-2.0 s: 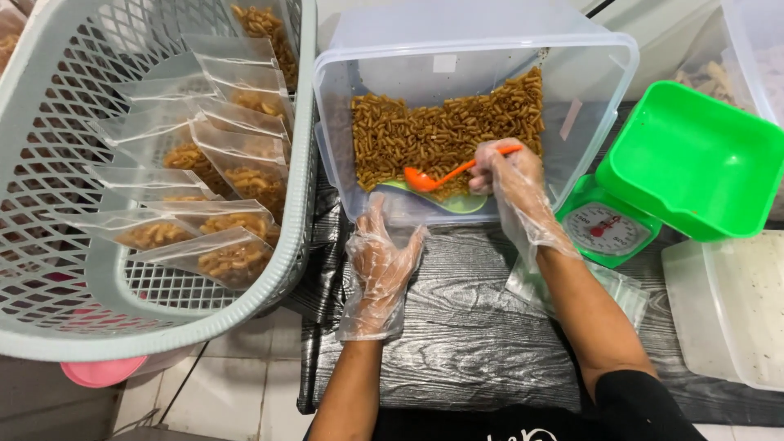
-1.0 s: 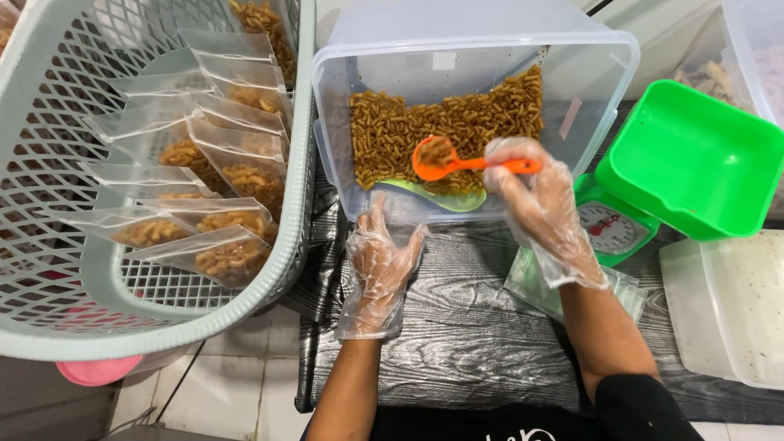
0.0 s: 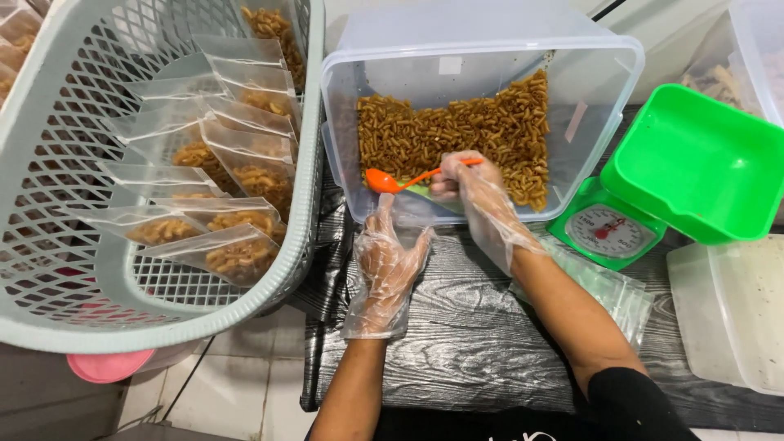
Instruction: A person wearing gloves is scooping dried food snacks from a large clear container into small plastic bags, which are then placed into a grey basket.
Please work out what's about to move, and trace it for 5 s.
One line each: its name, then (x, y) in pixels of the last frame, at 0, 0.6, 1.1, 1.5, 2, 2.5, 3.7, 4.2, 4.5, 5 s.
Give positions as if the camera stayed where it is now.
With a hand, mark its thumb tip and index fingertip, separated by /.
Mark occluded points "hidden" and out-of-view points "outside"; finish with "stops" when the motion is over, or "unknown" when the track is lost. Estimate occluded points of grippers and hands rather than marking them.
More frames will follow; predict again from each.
orange plastic ladle: (414, 179) (472, 144) (487, 144) (482, 151) (449, 188) (462, 180) (480, 153) (444, 193) (488, 196) (505, 163)
right hand: (443, 169)/(444, 166) (505, 139)/(508, 134) (501, 148)/(504, 138) (498, 152)/(499, 143) (472, 201)/(465, 189) (484, 190)/(480, 175) (504, 153)/(513, 147) (474, 224)/(457, 211) (510, 164)/(513, 168) (533, 136)/(533, 143)

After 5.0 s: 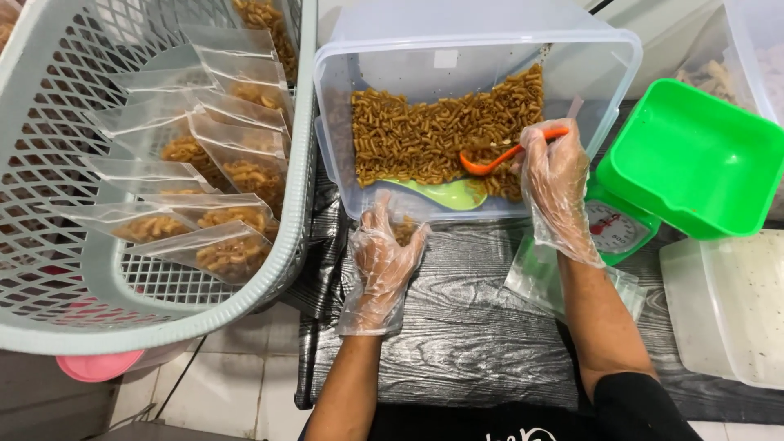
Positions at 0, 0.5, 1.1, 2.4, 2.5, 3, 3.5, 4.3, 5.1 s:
orange plastic ladle: (502, 158) (502, 149) (436, 192) (505, 142) (515, 138) (477, 172) (478, 159) (476, 157) (504, 179)
small clear zip bag of snacks: (403, 225) (403, 226) (403, 225) (418, 175) (418, 166) (418, 196) (404, 236) (403, 230) (380, 230)
left hand: (426, 228)/(390, 191) (424, 228)/(389, 191) (425, 230)/(387, 192) (453, 178)/(418, 141) (453, 156)/(406, 121) (440, 189)/(405, 136) (442, 247)/(395, 197) (434, 230)/(381, 186) (399, 234)/(358, 197)
right hand: (530, 131)/(530, 138) (528, 139)/(535, 140) (453, 217)/(446, 206) (525, 182)/(521, 169) (532, 176)/(530, 163) (497, 156)/(499, 156) (509, 138)/(514, 140) (500, 162)/(507, 153) (517, 153)/(527, 161)

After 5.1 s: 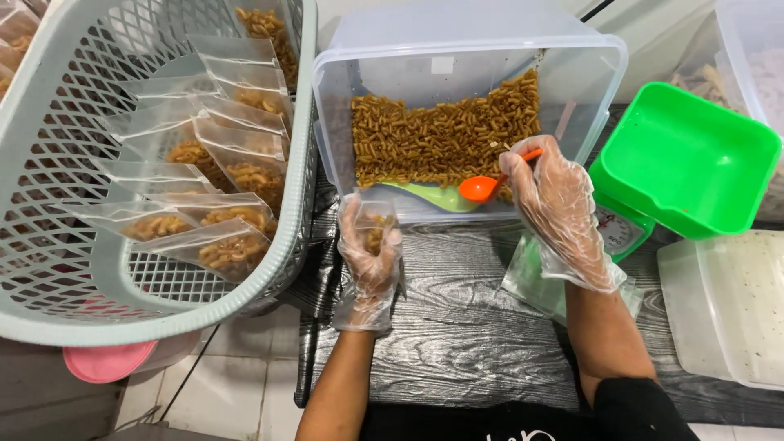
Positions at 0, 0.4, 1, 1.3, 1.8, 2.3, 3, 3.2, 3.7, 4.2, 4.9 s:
orange plastic ladle: (499, 180) (454, 184) (484, 149) (493, 135) (428, 193) (439, 170) (404, 140) (426, 132) (481, 137) (482, 139) (427, 194)
small clear zip bag of snacks: (379, 230) (387, 247) (378, 234) (393, 229) stops
left hand: (397, 234)/(358, 199) (385, 225)/(366, 198) (402, 241)/(368, 202) (418, 230)/(369, 190) (422, 225)/(366, 186) (415, 225)/(362, 188) stops
right hand: (511, 155)/(521, 162) (487, 150)/(490, 157) (520, 132)/(528, 133) (520, 131)/(529, 127) (458, 231)/(442, 213) (465, 159)/(470, 154) (436, 117)/(438, 112) (460, 113)/(461, 110) (515, 127)/(518, 123) (510, 131)/(514, 125) (453, 218)/(436, 204)

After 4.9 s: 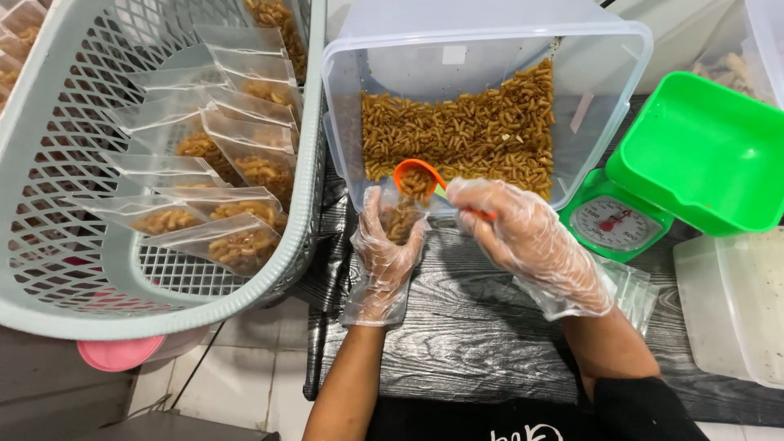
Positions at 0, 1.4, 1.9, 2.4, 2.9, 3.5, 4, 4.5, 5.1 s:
orange plastic ladle: (439, 187) (459, 164) stops
small clear zip bag of snacks: (401, 217) (408, 225) (418, 232) (446, 252) (479, 230) (474, 237) (490, 241) (464, 242) (472, 230)
left hand: (423, 221)/(375, 184) (435, 236)/(392, 206) (447, 265)/(419, 213) (473, 280)/(464, 223) (420, 256)/(419, 245) (424, 263)/(420, 256) (437, 267)/(441, 261) (431, 262)/(418, 239) (467, 257)/(462, 219)
right hand: (465, 212)/(448, 198) (487, 157)/(494, 139) (432, 227)/(441, 228) (466, 251)/(472, 240) (519, 210)/(518, 213) (523, 209)/(518, 215) (540, 213)/(543, 225) (464, 236)/(474, 236) (515, 237)/(509, 210)

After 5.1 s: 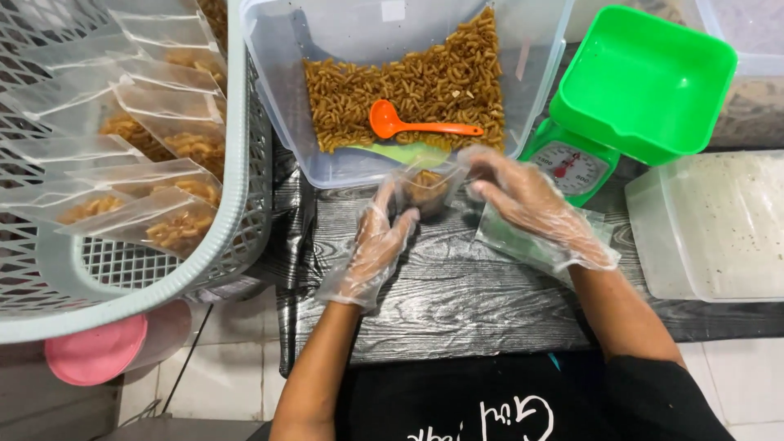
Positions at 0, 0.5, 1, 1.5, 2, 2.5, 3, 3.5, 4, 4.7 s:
small clear zip bag of snacks: (428, 186) (508, 150) (666, 55) (662, 61) (665, 56) (665, 56) (665, 56) (661, 53) (545, 122) (418, 202)
left hand: (426, 214)/(417, 177) (470, 158)/(476, 154) (619, 32)/(608, 45) (609, 53)/(617, 31) (513, 152)/(515, 141) (447, 205)/(450, 198) (445, 208)/(449, 201) (441, 207)/(448, 198) (439, 223)/(445, 184) (422, 193)/(424, 173)
right hand: (470, 188)/(462, 162) (550, 163)/(552, 157) (737, 50)/(726, 44) (724, 60)/(721, 43) (671, 139)/(673, 125) (428, 262)/(426, 257) (471, 227)/(466, 230) (762, 25)/(748, 18) (636, 83)/(622, 96) (433, 177)/(438, 175)

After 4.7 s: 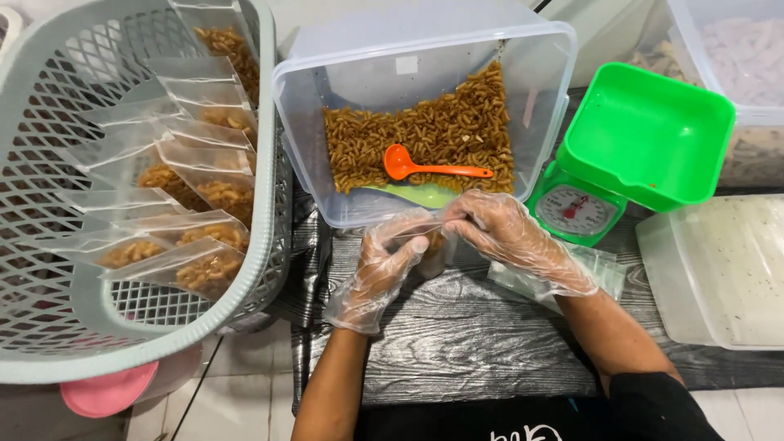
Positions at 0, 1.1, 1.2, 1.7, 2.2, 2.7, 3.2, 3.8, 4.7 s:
small clear zip bag of snacks: (430, 245) (427, 241) (425, 242) (430, 269) (432, 252) (379, 156) outside (187, 40) hidden
left hand: (434, 238)/(435, 218) (404, 225)/(411, 224) (406, 223)/(411, 213) (452, 253)/(453, 222) (457, 282)/(461, 258) (333, 329)/(306, 260) (237, 295)/(211, 283) (218, 300)/(207, 285) (435, 221)/(433, 213)
right hand: (444, 223)/(449, 221) (445, 227)/(445, 226) (444, 232)/(441, 227) (452, 241)/(452, 219) (463, 241)/(464, 239) (416, 39)/(436, 71) outside (196, 33)/(198, 27) (438, 309)/(447, 310)

